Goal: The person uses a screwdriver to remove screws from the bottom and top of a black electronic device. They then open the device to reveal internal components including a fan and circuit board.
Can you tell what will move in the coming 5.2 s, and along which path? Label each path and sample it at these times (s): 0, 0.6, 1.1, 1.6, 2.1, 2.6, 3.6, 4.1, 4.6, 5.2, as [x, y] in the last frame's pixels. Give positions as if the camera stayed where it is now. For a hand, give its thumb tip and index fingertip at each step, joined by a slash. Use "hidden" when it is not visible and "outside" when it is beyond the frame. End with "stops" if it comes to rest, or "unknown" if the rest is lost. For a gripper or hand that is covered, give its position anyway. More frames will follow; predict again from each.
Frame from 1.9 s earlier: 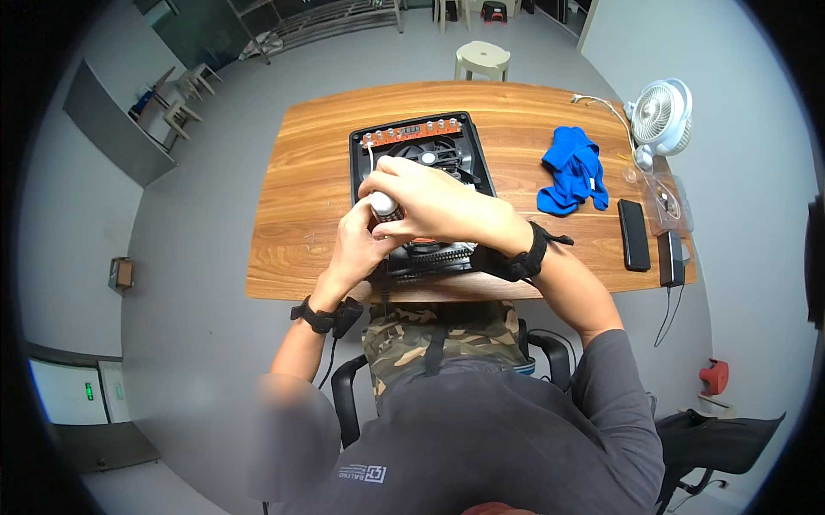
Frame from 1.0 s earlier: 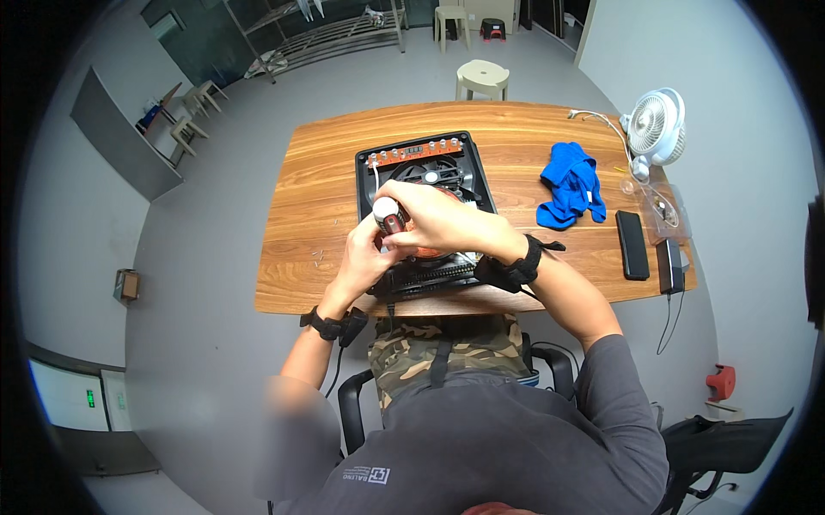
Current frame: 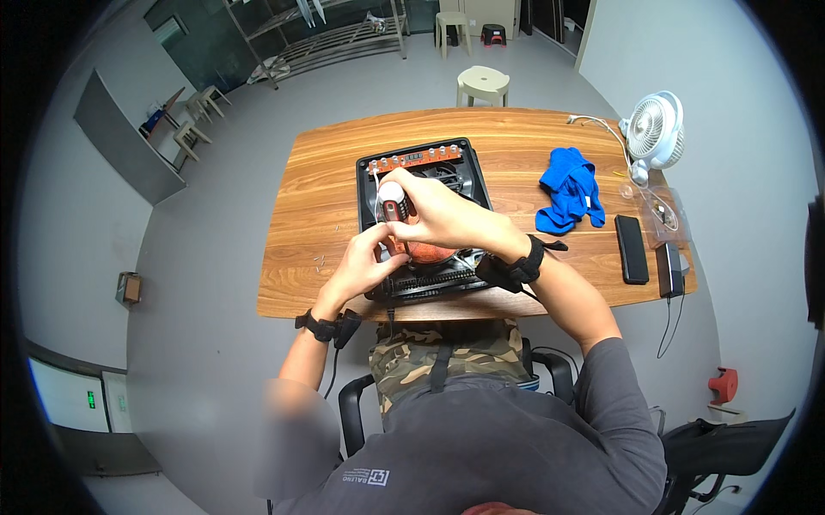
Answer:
red screwdriver with black and white grip: [394, 219] [356, 194] [331, 202] [305, 214] [492, 179] [517, 225] [511, 216] stops
round copper induction coil: [431, 248] [431, 248] [431, 248] [431, 248] [431, 248] [431, 248] [416, 228] [427, 226] [425, 203] [434, 182]
small metal screw: hidden [374, 237] [333, 229] stops
left hand: [402, 256]/[399, 240] [372, 237]/[368, 232] [329, 228]/[328, 226] [327, 228]/[326, 222] [382, 223]/[378, 215] [396, 238]/[392, 233] [394, 231]/[386, 221] [398, 231]/[387, 219] [388, 216]/[382, 203] [402, 195]/[396, 176]
right hand: [390, 227]/[383, 191] [397, 200]/[401, 168] [406, 199]/[409, 168] [416, 190]/[420, 162] [497, 146]/[512, 141] [509, 200]/[527, 204] [475, 198]/[493, 200] [457, 224]/[479, 220] [458, 208]/[472, 196] [465, 190]/[476, 183]

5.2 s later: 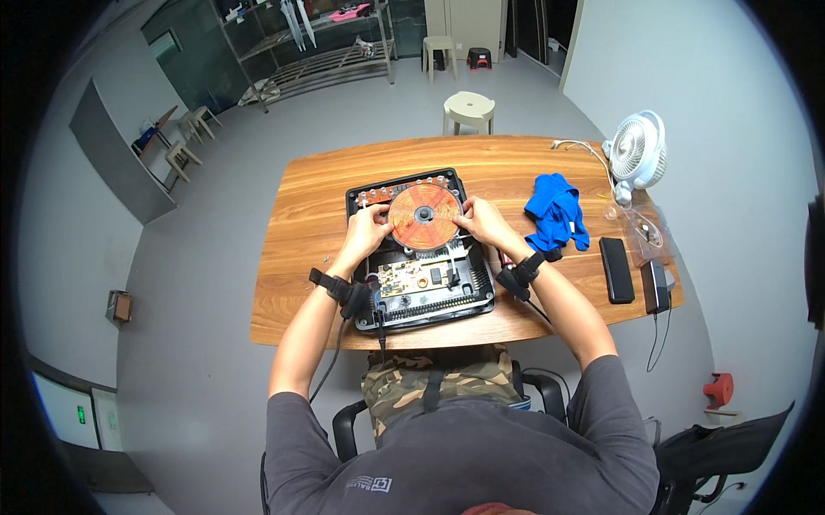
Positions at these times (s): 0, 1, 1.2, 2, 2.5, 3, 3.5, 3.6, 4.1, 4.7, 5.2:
red screwdriver with black and white grip: [504, 259] [504, 259] [504, 259] [460, 187] [363, 233] [363, 239] [362, 237] [359, 235] [359, 232] [354, 233] [361, 250]
left hand: [393, 225]/[387, 206] [383, 228]/[382, 220] [383, 233]/[383, 227] [399, 243]/[401, 227] [380, 258]/[380, 254] [382, 263]/[381, 258] [382, 263]/[381, 257] [381, 263]/[380, 257] [377, 263]/[379, 259] [378, 264]/[374, 258] [372, 248]/[368, 239]
right hand: [453, 219]/[464, 212] [478, 203]/[488, 199] [496, 218]/[514, 213] [469, 152]/[483, 143] [358, 227]/[364, 199] [359, 236]/[361, 205] [358, 238]/[359, 205] [355, 237]/[357, 205] [350, 237]/[359, 218] [352, 238]/[355, 222] [362, 239]/[365, 229]

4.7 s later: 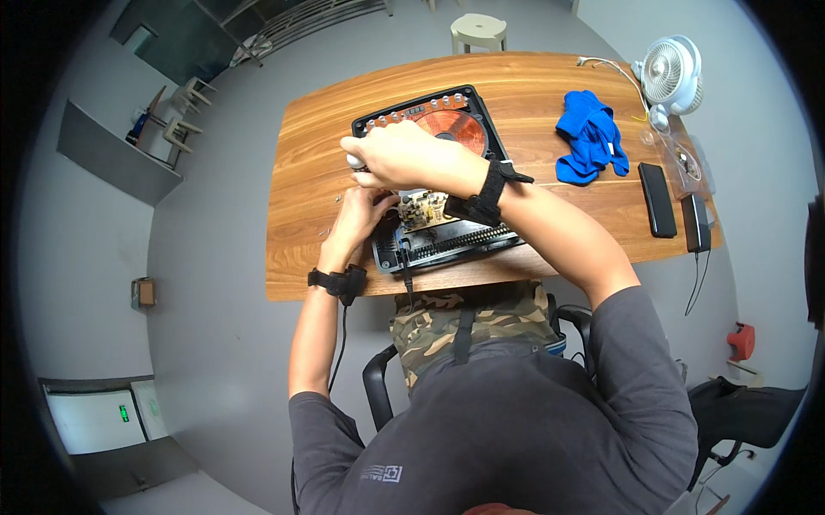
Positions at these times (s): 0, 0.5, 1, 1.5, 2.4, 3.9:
red screwdriver with black and white grip: [360, 166] [367, 186] hidden hidden hidden hidden
left hand: [394, 199]/[389, 192] [386, 182]/[379, 172] [377, 181]/[370, 174] [381, 184]/[373, 171] [374, 189]/[363, 187] [377, 188]/[370, 185]
right hand: [359, 173]/[361, 154] [372, 172]/[375, 161] [363, 175]/[366, 165] [345, 172]/[345, 160] [347, 175]/[360, 164] [356, 169]/[358, 137]

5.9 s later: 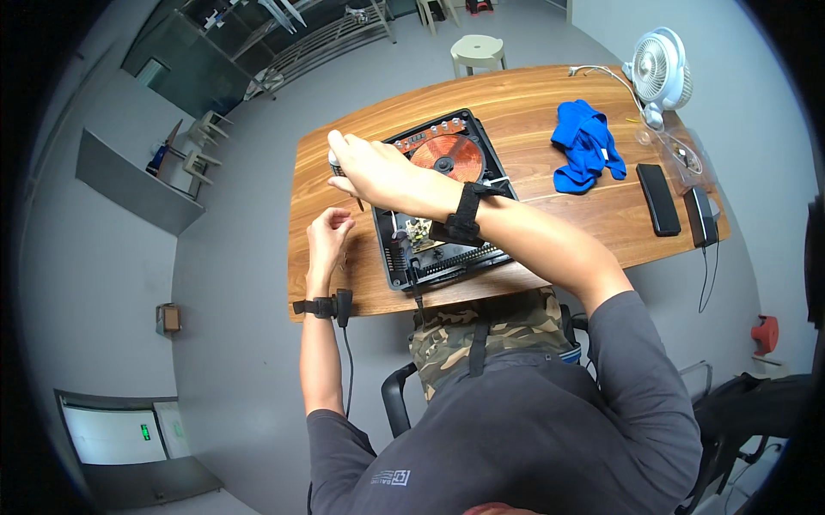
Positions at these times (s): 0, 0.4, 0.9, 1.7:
red screwdriver with black and white grip: [352, 189] [359, 172] [371, 180] [384, 216]
left hand: [356, 220]/[351, 212] [351, 234]/[349, 228] [354, 230]/[351, 225] [401, 238]/[394, 233]
right hand: [334, 183]/[343, 153] [349, 180]/[360, 152] [359, 185]/[371, 156] [378, 225]/[381, 196]

